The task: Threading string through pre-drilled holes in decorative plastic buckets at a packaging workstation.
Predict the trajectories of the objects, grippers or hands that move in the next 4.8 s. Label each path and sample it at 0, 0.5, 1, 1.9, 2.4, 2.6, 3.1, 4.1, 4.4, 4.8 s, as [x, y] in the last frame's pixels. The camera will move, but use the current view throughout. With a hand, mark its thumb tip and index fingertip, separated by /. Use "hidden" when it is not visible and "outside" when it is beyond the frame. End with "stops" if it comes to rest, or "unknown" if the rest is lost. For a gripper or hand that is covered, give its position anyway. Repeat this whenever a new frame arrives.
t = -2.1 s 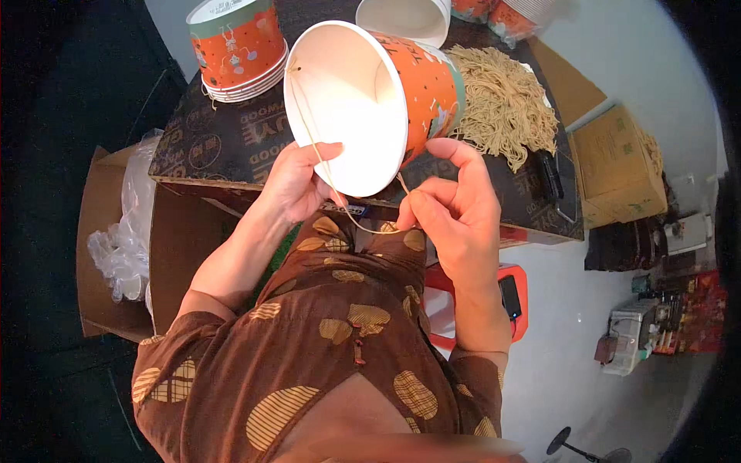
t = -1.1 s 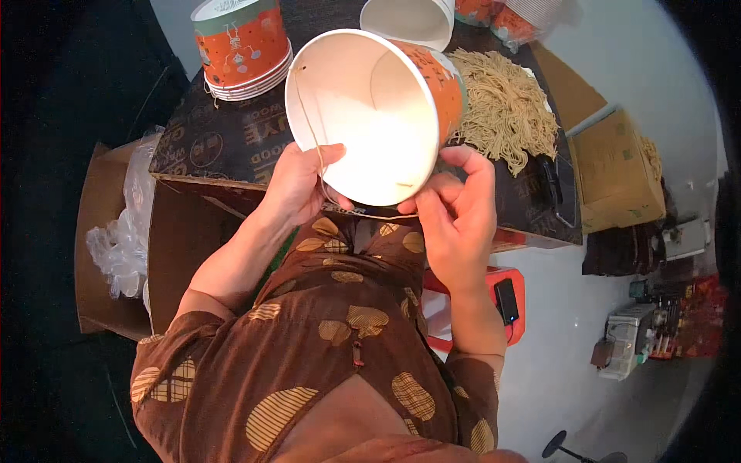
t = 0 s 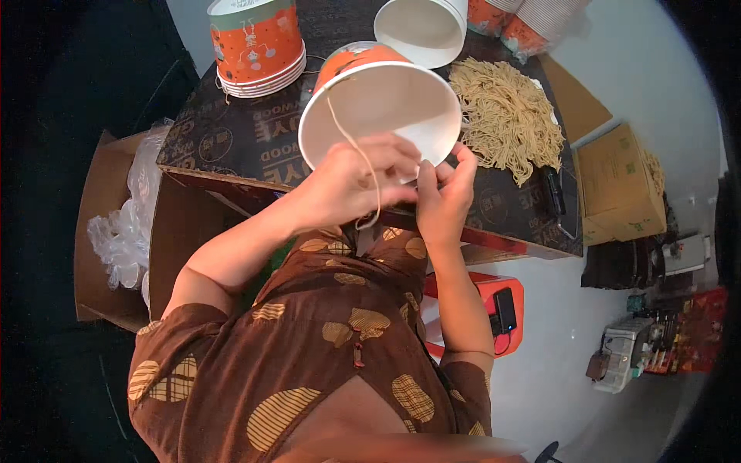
orange Halloween bucket: [379, 110] [367, 104] [374, 104] [393, 106] [401, 111] [393, 110] [389, 108] [377, 106] [378, 106] [370, 103]
beige handle string: [375, 185] [391, 176] [395, 180] [398, 167] [397, 178] [394, 186] [386, 193] [381, 188] stops
left hand: [405, 191]/[409, 176] [397, 156]/[394, 153] [397, 151]/[391, 153] [415, 155]/[409, 170] [410, 178]/[409, 178] [407, 184]/[404, 182] [406, 181]/[400, 181] [403, 173]/[392, 174] [399, 175]/[392, 175] [393, 173]/[390, 171]
right hand: [428, 162]/[447, 145] [408, 159]/[423, 140] [422, 192]/[427, 188] [415, 189]/[421, 182] [423, 186]/[426, 184] [427, 183]/[429, 180] [428, 182]/[429, 172] [411, 180]/[416, 172] stops

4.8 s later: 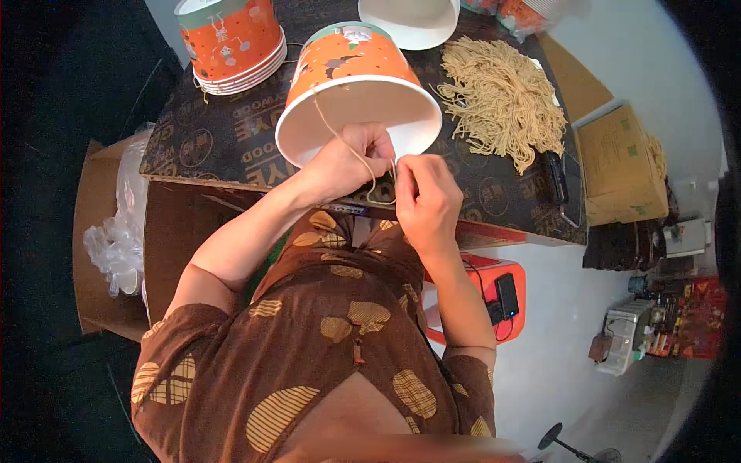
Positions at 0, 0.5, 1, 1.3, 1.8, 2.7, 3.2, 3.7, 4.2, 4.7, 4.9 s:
beige handle string: [372, 177] [368, 185] [358, 189] [349, 192] [350, 190] [340, 190] [337, 188] [344, 189] [344, 183] [357, 179] [359, 172]
left hand: [385, 165]/[383, 163] [386, 156]/[391, 150] [382, 168]/[382, 156] [377, 169]/[379, 158] [384, 167]/[383, 155] [373, 155]/[369, 157] [388, 165]/[380, 172] [389, 161]/[380, 174] [385, 163]/[378, 172] [391, 154]/[379, 165] [392, 151]/[377, 165]
right hand: [401, 168]/[405, 162] [405, 159]/[406, 147] [401, 166]/[400, 147] [399, 169]/[400, 160] [398, 169]/[395, 150] [400, 187]/[405, 182] [402, 187]/[404, 176] [411, 164]/[410, 159] [399, 163]/[403, 161] [409, 163]/[412, 157] [411, 167]/[414, 159]

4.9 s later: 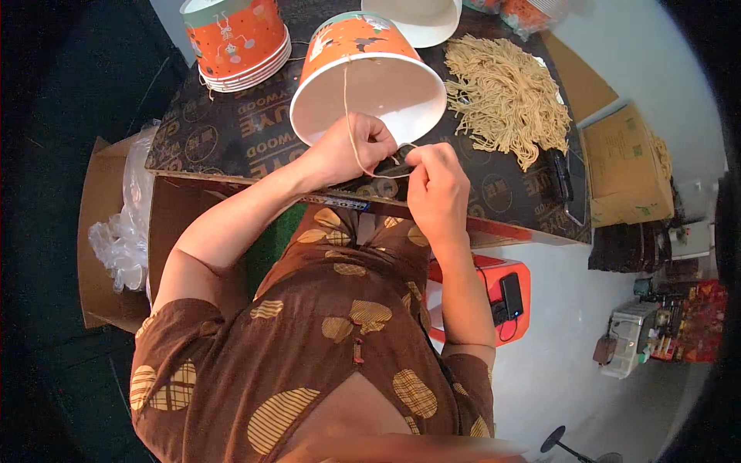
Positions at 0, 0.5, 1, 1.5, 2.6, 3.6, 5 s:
orange Halloween bucket: [367, 78] [367, 76] [370, 79] [378, 81] [379, 87] [382, 88] [398, 92]
beige handle string: [362, 168] [368, 162] [370, 169] [374, 168] [377, 161] [377, 162] [386, 160]
left hand: [395, 147]/[380, 160] [392, 150]/[388, 157] [386, 153]/[383, 153] [389, 157]/[386, 155] [395, 157]/[400, 160] [384, 162]/[381, 163] [386, 162]/[382, 163]
right hand: [414, 163]/[417, 155] [400, 165]/[407, 163] [403, 166]/[410, 165] [409, 157]/[410, 159] [403, 168]/[410, 165] stops

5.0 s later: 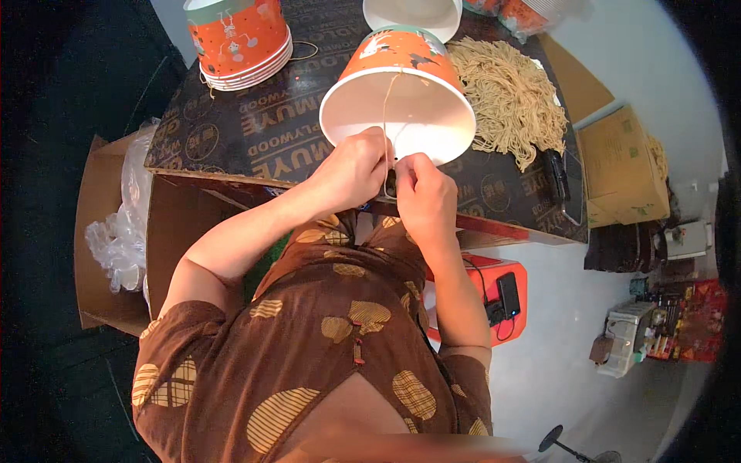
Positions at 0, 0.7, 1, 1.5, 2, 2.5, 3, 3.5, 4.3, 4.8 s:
orange Halloween bucket: [398, 93] [384, 97] [341, 110] [206, 165] outside [243, 3] [238, 18] stops
beige handle string: [386, 160] [371, 140] hidden hidden hidden hidden hidden hidden hidden hidden
orange Halloween bucket: [412, 14] [412, 14] [412, 14] [412, 14] [412, 14] [412, 14] [410, 14] [408, 14] [402, 40] [371, 58]
beige handle string: hidden hidden hidden hidden hidden hidden hidden hidden [461, 122] [428, 167]
left hand: [386, 162]/[382, 163] [341, 177]/[343, 170] [241, 112]/[250, 78] [148, 194]/[113, 110] unknown
right hand: [401, 166]/[406, 166] [429, 163]/[452, 167] [408, 154]/[424, 125] [323, 216]/[336, 150] [491, 162]/[495, 149] [475, 166]/[481, 158] [473, 170]/[479, 161] [472, 169]/[478, 161] [473, 131]/[471, 123] [443, 170]/[444, 167]

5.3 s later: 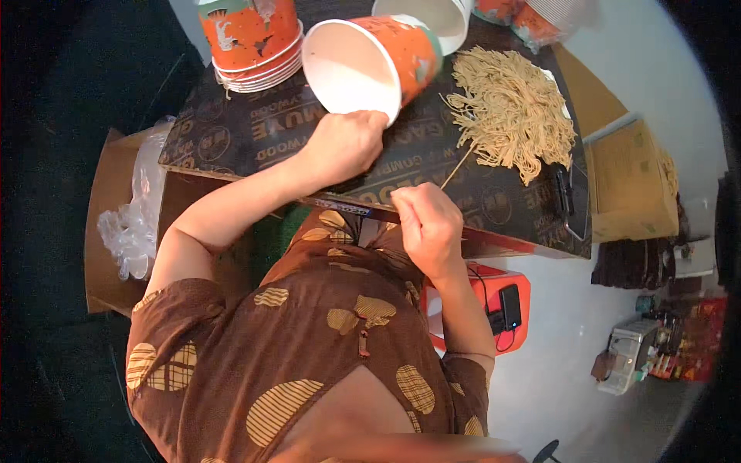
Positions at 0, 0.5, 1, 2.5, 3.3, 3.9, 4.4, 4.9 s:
orange Halloween bucket: [370, 69] [391, 86] [394, 95] [402, 88] [403, 98] [388, 107] [381, 103] [387, 108]
beige handle string: [453, 172] [441, 165] [451, 156] [413, 149] [411, 150] [430, 152] [427, 155] [421, 161]
left hand: [374, 134]/[372, 130] [374, 159]/[380, 144] [384, 166]/[379, 149] [378, 162]/[379, 149] [381, 175]/[383, 162] [393, 171]/[394, 160] [414, 158]/[412, 160] [399, 153]/[402, 159]
right hand: [401, 201]/[399, 196] [401, 188]/[401, 157] [422, 162]/[465, 124] [413, 161]/[420, 167] [409, 159]/[415, 162] [430, 161]/[436, 171] [433, 159]/[450, 145] [439, 161]/[439, 167]

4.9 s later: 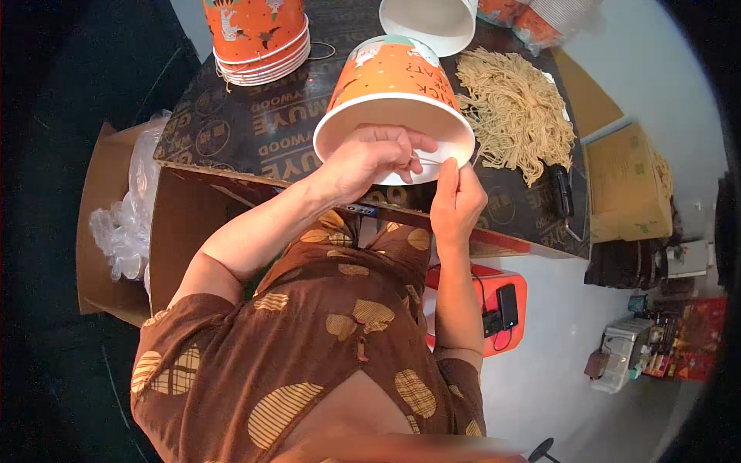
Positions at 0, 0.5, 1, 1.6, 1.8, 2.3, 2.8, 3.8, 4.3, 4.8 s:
orange Halloween bucket: [394, 106] [404, 109] [406, 108] [418, 104] [412, 98] [404, 103] [403, 99] [405, 105] stops
beige handle string: [430, 161] [443, 158] [447, 162] [475, 186] [432, 207] [402, 201] [431, 220] [431, 218] [443, 202] [368, 218]
left hand: [408, 152]/[412, 159] [428, 167]/[434, 168] [436, 171]/[442, 170] [419, 169]/[422, 161] [414, 160]/[418, 154] [420, 155]/[421, 152] [431, 160]/[432, 159] [420, 169]/[422, 168] [423, 183]/[421, 175] [423, 182]/[419, 179]
right hand: [447, 161]/[445, 168] [440, 176]/[447, 187] [436, 179]/[445, 190] [419, 200]/[425, 203] [381, 226]/[386, 227] [395, 233]/[394, 229] [479, 201]/[462, 204] [464, 190]/[454, 193] [385, 226]/[383, 220] [441, 180]/[445, 158]

